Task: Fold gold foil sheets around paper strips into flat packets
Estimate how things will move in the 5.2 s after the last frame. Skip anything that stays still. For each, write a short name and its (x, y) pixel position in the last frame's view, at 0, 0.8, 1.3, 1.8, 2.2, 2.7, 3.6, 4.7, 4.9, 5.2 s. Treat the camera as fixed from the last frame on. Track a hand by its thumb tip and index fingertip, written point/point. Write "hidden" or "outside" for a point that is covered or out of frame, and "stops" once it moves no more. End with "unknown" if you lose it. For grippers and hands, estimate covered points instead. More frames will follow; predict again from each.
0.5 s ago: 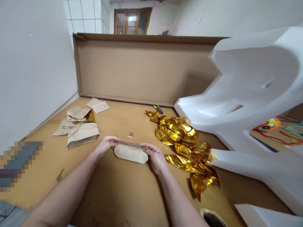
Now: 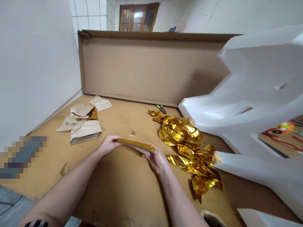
gold foil sheet with beige paper backing: (135, 146) (135, 147) (132, 146) (132, 148) (132, 148) (128, 144) (127, 146) (129, 147) stops
left hand: (124, 144)/(124, 144) (125, 147)/(128, 146) (134, 166)/(136, 148) (132, 163)/(128, 144) (135, 162)/(131, 145) (135, 163)/(132, 144) (127, 157)/(124, 142) (130, 159)/(124, 143) (129, 161)/(124, 143) (124, 159)/(124, 143)
right hand: (143, 145)/(143, 145) (143, 146)/(144, 141) (128, 153)/(129, 141) (130, 153)/(134, 143) (130, 153)/(133, 143) (128, 151)/(129, 140) (125, 152)/(129, 140) (130, 154)/(132, 144) (128, 153)/(131, 144) (118, 156)/(121, 144)

